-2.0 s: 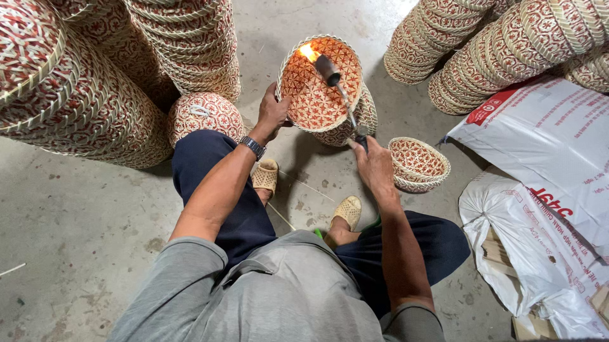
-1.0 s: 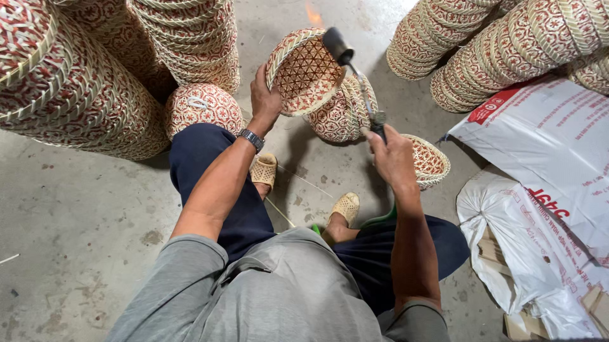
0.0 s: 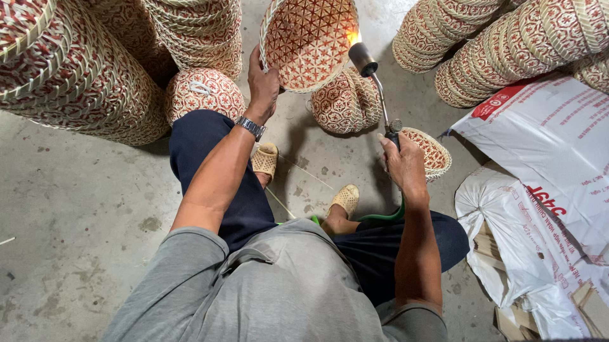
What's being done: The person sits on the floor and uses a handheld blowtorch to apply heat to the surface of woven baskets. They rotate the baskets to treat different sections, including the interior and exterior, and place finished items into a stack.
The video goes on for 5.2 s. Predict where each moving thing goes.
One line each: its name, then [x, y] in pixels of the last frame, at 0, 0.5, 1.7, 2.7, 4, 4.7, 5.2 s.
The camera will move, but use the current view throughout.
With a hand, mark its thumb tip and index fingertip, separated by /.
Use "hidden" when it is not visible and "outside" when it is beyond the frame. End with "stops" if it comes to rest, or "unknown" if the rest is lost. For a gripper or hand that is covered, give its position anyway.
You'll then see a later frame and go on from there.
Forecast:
gas blowtorch with green hose: [381, 93] [353, 95] [357, 97] [368, 92] [378, 101] [393, 90] [395, 87]
red-patterned woven basket lid with loop: [308, 42] [316, 38] [313, 36] [318, 41] [306, 60] [291, 43] [289, 27]
left hand: [277, 65]/[264, 42] [278, 68]/[267, 41] [273, 58]/[260, 36] [284, 59]/[267, 39] [299, 51]/[293, 55] [246, 4]/[254, 28] outside
right hand: [383, 139]/[386, 153] [360, 135]/[368, 144] [367, 138]/[377, 144] [373, 132]/[382, 140] [397, 148]/[397, 163] [410, 134]/[410, 151] [412, 136]/[410, 153]

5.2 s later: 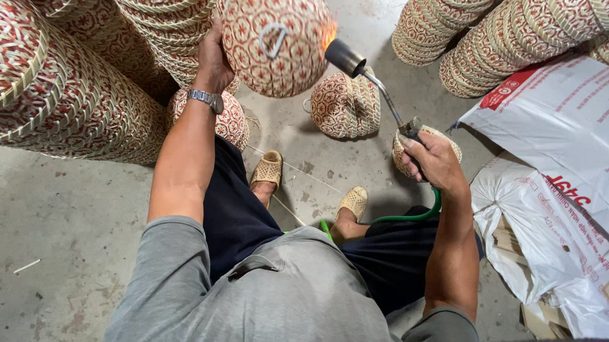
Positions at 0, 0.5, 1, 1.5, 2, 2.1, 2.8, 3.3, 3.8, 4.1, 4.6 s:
gas blowtorch with green hose: [383, 92] [370, 100] [374, 105] [374, 91] [356, 87] [346, 95] [369, 93] [381, 87] [368, 104] [391, 98] [398, 82]
red-patterned woven basket lid with loop: [276, 43] [277, 40] [281, 40] [289, 51] [292, 47] [293, 46] [274, 42] [286, 41] [276, 30] [281, 34] [291, 64]
left hand: [215, 19]/[238, 19] [219, 24]/[239, 20] [222, 16]/[237, 30] [258, 31]/[264, 50] [268, 38]/[278, 46] [263, 38]/[276, 42] [239, 39]/[247, 34] [237, 35]/[249, 40] [225, 37]/[238, 25] [220, 27]/[235, 17] [248, 33]/[260, 46]
right hand: [406, 140]/[405, 156] [392, 146]/[394, 164] [397, 147]/[398, 161] [398, 132]/[401, 146] [380, 130]/[383, 142] [371, 134]/[377, 145] [387, 133]/[393, 149] [402, 125]/[410, 141] [393, 145]/[396, 155] [415, 138]/[413, 151] [421, 122]/[426, 142]

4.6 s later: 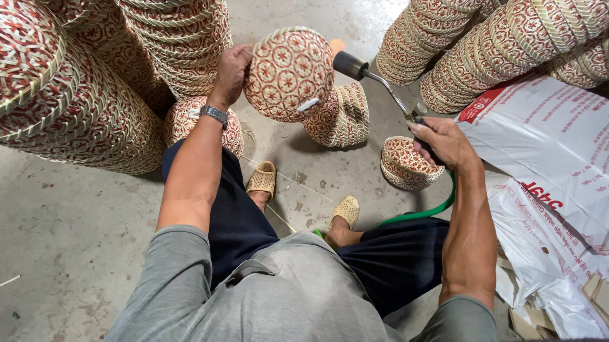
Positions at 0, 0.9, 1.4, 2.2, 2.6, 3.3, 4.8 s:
gas blowtorch with green hose: [389, 90] [371, 105] [372, 87] [373, 89] [398, 90] [407, 95] [412, 81]
red-patterned woven basket lid with loop: [289, 74] [284, 66] [296, 70] [300, 85] [285, 35] [292, 23] [201, 122]
left hand: [250, 44]/[261, 57] [248, 55]/[257, 54] [272, 58]/[279, 67] [274, 62]/[278, 71] [221, 38]/[228, 24] [231, 9]/[244, 5] [163, 149]/[162, 141]
right hand: [412, 126]/[416, 146] [400, 141]/[407, 156] [392, 121]/[399, 133] [400, 125]/[406, 141] [413, 141]/[411, 149] [422, 136]/[418, 147] [416, 126]/[415, 139]

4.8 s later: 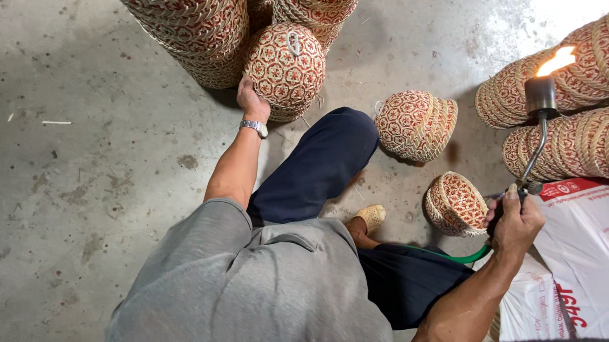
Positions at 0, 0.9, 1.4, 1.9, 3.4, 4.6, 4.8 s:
gas blowtorch with green hose: [540, 143] [539, 135] [536, 124] [578, 150] [465, 109] [589, 163] [566, 163]
red-patterned woven basket lid with loop: hidden hidden hidden hidden [444, 137] [491, 158] [478, 158]
short stack of nested woven lids: [416, 125] [416, 125] [416, 125] [416, 125] [425, 113] [426, 136] [426, 136]
left hand: [246, 75]/[249, 67] [312, 59]/[299, 29] [300, 60]/[282, 22] [418, 128]/[427, 106] [401, 144]/[434, 115] [453, 140]/[435, 121] [446, 136]/[431, 126]
right hand: [512, 188]/[502, 199] [510, 184]/[500, 197] [509, 171]/[500, 187] [545, 180]/[532, 191] [425, 126]/[432, 134] [496, 184]/[503, 182] [481, 188]/[489, 185]

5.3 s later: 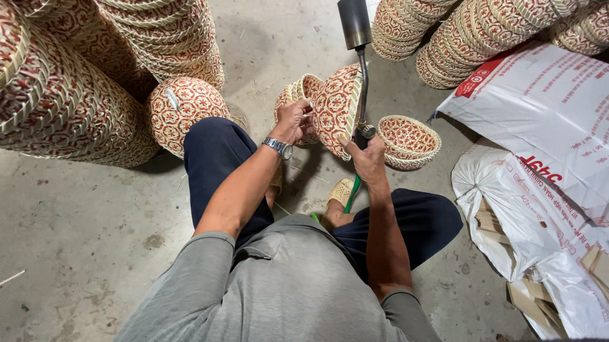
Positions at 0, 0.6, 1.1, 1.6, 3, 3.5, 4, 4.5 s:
gas blowtorch with green hose: [364, 84] [375, 88] [348, 75] [368, 67] [391, 50] [385, 58] [314, 93] [327, 70]
red-patterned woven basket lid with loop: [338, 110] [276, 55] [276, 51] [281, 58] [320, 97] [322, 102] [306, 72] [288, 70]
left hand: [310, 97]/[310, 104] [235, 39]/[237, 53] [233, 30]/[239, 37] [240, 40]/[247, 40] [284, 103]/[297, 95] [284, 89]/[288, 90] [271, 92]/[274, 86] [263, 90]/[253, 70]
right hand: [341, 140]/[343, 131] [376, 138]/[378, 137] [368, 124]/[375, 125] [381, 116]/[392, 119] [363, 103]/[372, 111] [377, 102]/[386, 112] [331, 131]/[341, 128] [341, 112]/[351, 108]

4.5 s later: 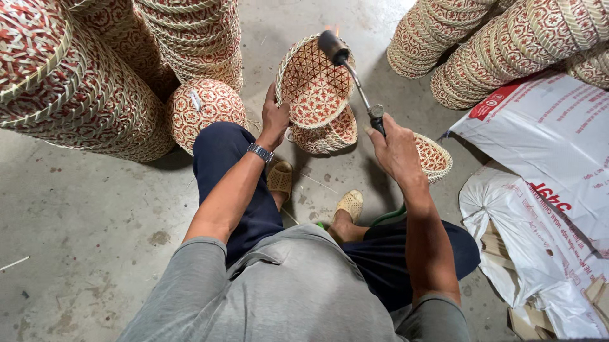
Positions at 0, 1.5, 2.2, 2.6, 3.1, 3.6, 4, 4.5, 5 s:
gas blowtorch with green hose: [359, 85] [331, 108] [335, 109] [348, 117] [366, 108] [382, 102] [386, 102] [389, 88] [376, 99]
red-patterned woven basket lid with loop: [315, 81] [307, 56] [299, 51] [294, 53] [291, 48] [299, 45] [302, 50] [309, 64] [324, 73]
left hand: [288, 98]/[280, 78] [283, 94]/[273, 76] [277, 91]/[260, 74] [270, 88]/[253, 78] [266, 80]/[254, 72] [262, 54]/[252, 49] [264, 47]/[260, 46] [269, 51]/[271, 54] [281, 66]/[273, 43]
right hand: [369, 128]/[378, 124] [346, 143]/[354, 138] [351, 147]/[360, 145] [368, 159]/[374, 160] [382, 152]/[387, 154] [394, 146]/[403, 153] [399, 147]/[404, 157] [401, 130]/[406, 139] [386, 132]/[397, 133]

